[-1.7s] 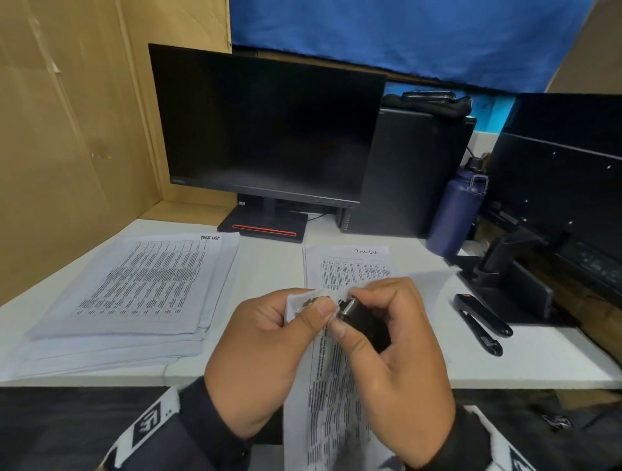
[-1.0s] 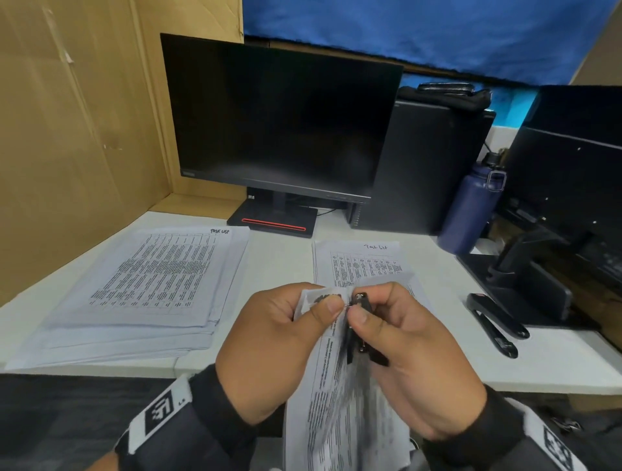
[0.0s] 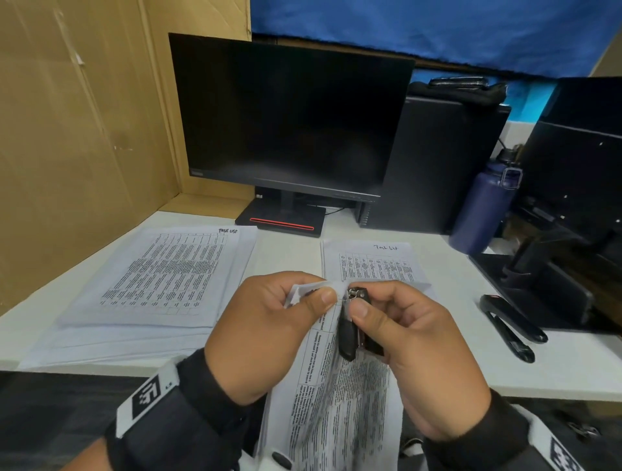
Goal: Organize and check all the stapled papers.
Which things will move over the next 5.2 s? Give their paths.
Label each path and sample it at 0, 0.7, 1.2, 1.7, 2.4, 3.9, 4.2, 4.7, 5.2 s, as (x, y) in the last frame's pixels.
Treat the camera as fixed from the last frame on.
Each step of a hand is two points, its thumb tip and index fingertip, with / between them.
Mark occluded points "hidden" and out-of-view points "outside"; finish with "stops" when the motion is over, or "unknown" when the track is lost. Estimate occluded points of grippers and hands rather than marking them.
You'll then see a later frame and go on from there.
printed paper set with scribbled corner: (335, 393) (318, 382) (326, 378) (312, 371) (332, 376) (253, 281) (269, 305) (364, 339) (386, 276)
small black staple remover: (354, 322) (391, 313) (445, 326) stops
left hand: (336, 289)/(340, 298) (292, 282)/(302, 295) (285, 288)/(292, 298) (315, 293)/(323, 297) (326, 298)/(331, 310) (171, 197)/(180, 197) (194, 209)/(210, 205) (292, 272)/(312, 269) (307, 268)/(312, 242)
right hand: (354, 312)/(347, 292) (376, 315)/(379, 300) (421, 275)/(424, 270) (325, 312)/(326, 304) (337, 309)/(341, 332) (334, 433)/(323, 440) (394, 441)/(392, 455) (411, 321)/(404, 302) (450, 270)/(448, 254)

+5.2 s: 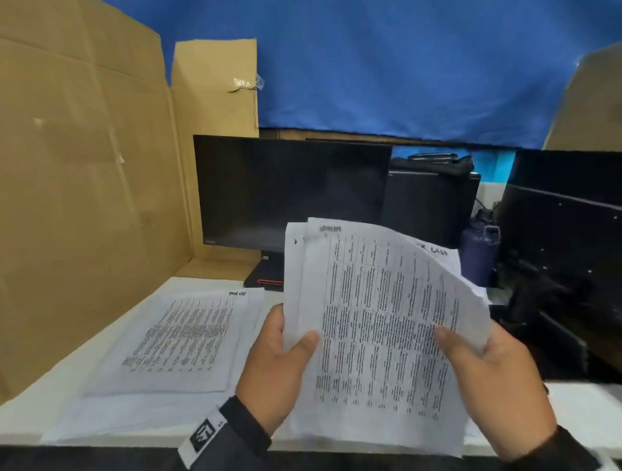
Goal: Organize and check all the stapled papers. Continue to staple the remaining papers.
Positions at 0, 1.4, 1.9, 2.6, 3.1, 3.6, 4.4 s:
printed paper set with scribbled corner: (381, 335) (348, 332) (342, 313) (336, 316) (335, 286) (353, 274) (346, 308)
left hand: (311, 330)/(315, 306) (282, 311)/(288, 292) (290, 303)/(291, 291) (291, 342)/(290, 321) (269, 305)/(283, 309) (295, 244)/(231, 174) (295, 308)/(306, 295)
right hand: (436, 327)/(432, 313) (404, 314)/(407, 302) (395, 304)/(393, 288) (374, 319)/(378, 300) (375, 316)/(417, 236) (410, 245)/(412, 252) (388, 323)/(386, 319)

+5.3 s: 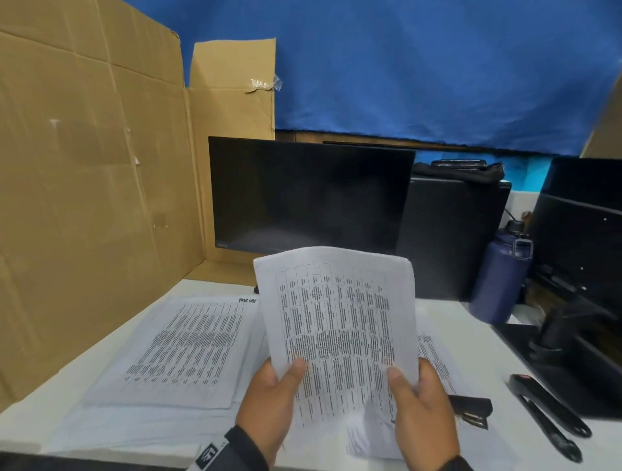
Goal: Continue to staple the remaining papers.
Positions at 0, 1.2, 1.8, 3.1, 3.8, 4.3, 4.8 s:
printed paper set with scribbled corner: (340, 345) (348, 325) (343, 337) (331, 372) (413, 470) (338, 409) (336, 418)
small black staple remover: (471, 410) (471, 410) (471, 410) (460, 406) (499, 388) (508, 421) (513, 423)
left hand: (304, 356)/(306, 343) (287, 336)/(297, 324) (277, 305)/(283, 288) (278, 319)/(292, 333) (340, 407)/(332, 427) (290, 351)/(294, 376) (294, 351)/(297, 375)
right hand: (391, 367)/(388, 363) (408, 327)/(405, 318) (408, 304)/(400, 301) (459, 415)/(455, 409) (446, 387)/(452, 377) (499, 402)/(504, 396) (543, 413)/(558, 422)

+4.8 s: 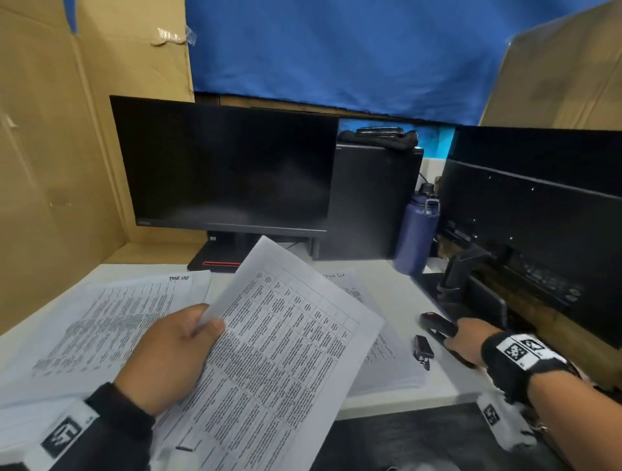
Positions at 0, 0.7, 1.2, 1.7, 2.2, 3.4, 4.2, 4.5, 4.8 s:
printed paper set with scribbled corner: (267, 369) (334, 387) (324, 421) (325, 460) outside outside (341, 419) (351, 305) (363, 308)
black stapler with orange tab: (445, 333) (417, 287) (419, 291) (395, 320) (413, 320) (413, 323) (436, 314) (470, 347) (468, 349)
left hand: (222, 315)/(228, 336) (276, 340)/(264, 360) (289, 353)/(286, 361) (271, 353)/(264, 371) (277, 363)/(269, 383) (304, 377)/(290, 400) (259, 331)/(256, 363) (261, 317)/(274, 303) (295, 308)/(290, 303)
right hand: (444, 338)/(454, 343) (365, 314)/(377, 283) (370, 310)/(385, 298) (362, 302)/(365, 305) (424, 283)/(403, 284) (428, 293)/(390, 304) (422, 307)/(425, 302) (450, 346)/(457, 351) (447, 333)/(458, 362)

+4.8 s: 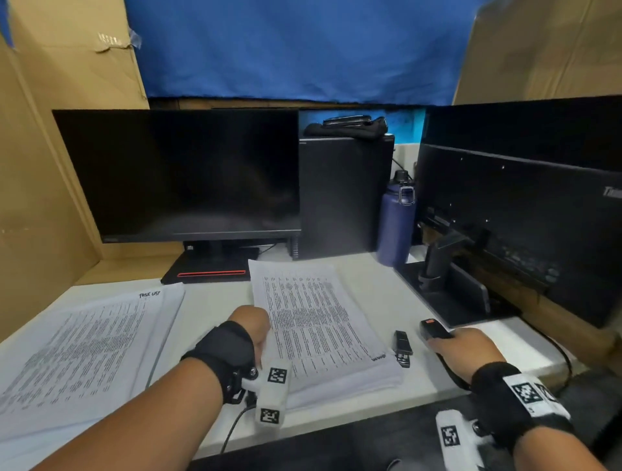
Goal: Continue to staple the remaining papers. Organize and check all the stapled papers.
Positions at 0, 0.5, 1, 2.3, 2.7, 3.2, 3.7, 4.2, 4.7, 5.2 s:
printed paper set with scribbled corner: (311, 319) (308, 325) (205, 349) stops
printed paper set headed TASK LIST: (73, 354) (73, 354) (73, 354) (129, 366) (139, 360) (163, 342) (215, 252) (236, 305) (238, 312) (239, 292)
left hand: (269, 316)/(266, 310) (261, 330)/(258, 323) (17, 385)/outside (41, 398)/(13, 397) (65, 392)/(50, 385) (72, 356)/(63, 344) (131, 297)/(131, 272) (155, 306)/(162, 286) (156, 314)/(158, 296) (156, 319)/(161, 306)
right hand: (426, 327)/(440, 356) (424, 333)/(439, 338) (327, 339)/(334, 318) (180, 373)/(174, 364) (177, 371)/(184, 354) (215, 327)/(208, 311) (270, 284)/(267, 259) (289, 300)/(285, 288) (291, 302)/(285, 292) (289, 282)/(279, 276)

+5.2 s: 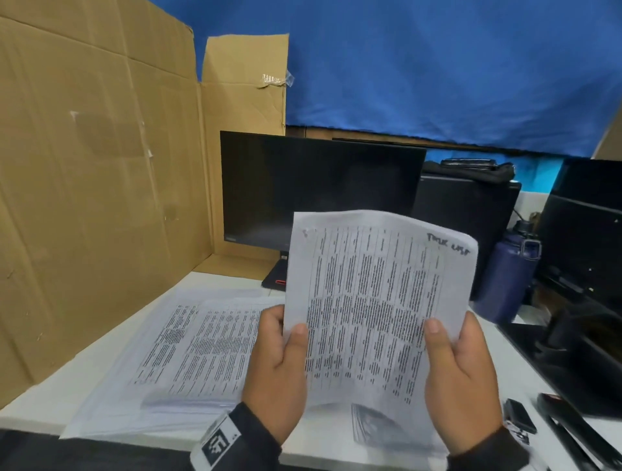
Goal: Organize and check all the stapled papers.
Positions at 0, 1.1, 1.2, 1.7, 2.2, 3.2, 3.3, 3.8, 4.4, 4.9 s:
small black staple remover: (519, 420) (519, 420) (519, 420) (520, 423) (537, 378) (410, 413) (410, 415) (408, 418) stops
printed paper set headed TASK LIST: (371, 316) (373, 372) (368, 379) (333, 385) (359, 431) outside outside outside outside outside
left hand: (300, 323)/(306, 312) (308, 319)/(320, 318) (298, 317)/(312, 314) (278, 314)/(292, 315) (316, 352)/(334, 360) (370, 383)/(380, 390) (370, 381)/(382, 388) (384, 387)/(382, 413) (383, 390)/(375, 419) (382, 384)/(372, 413)
right hand: (431, 319)/(424, 311) (436, 368)/(423, 358) (432, 376)/(420, 367) (515, 411)/(513, 419) (537, 383)/(510, 359) (384, 425)/(399, 414) (385, 423)/(400, 416) (380, 427)/(401, 425) (379, 428)/(399, 423) (373, 424)/(402, 418)

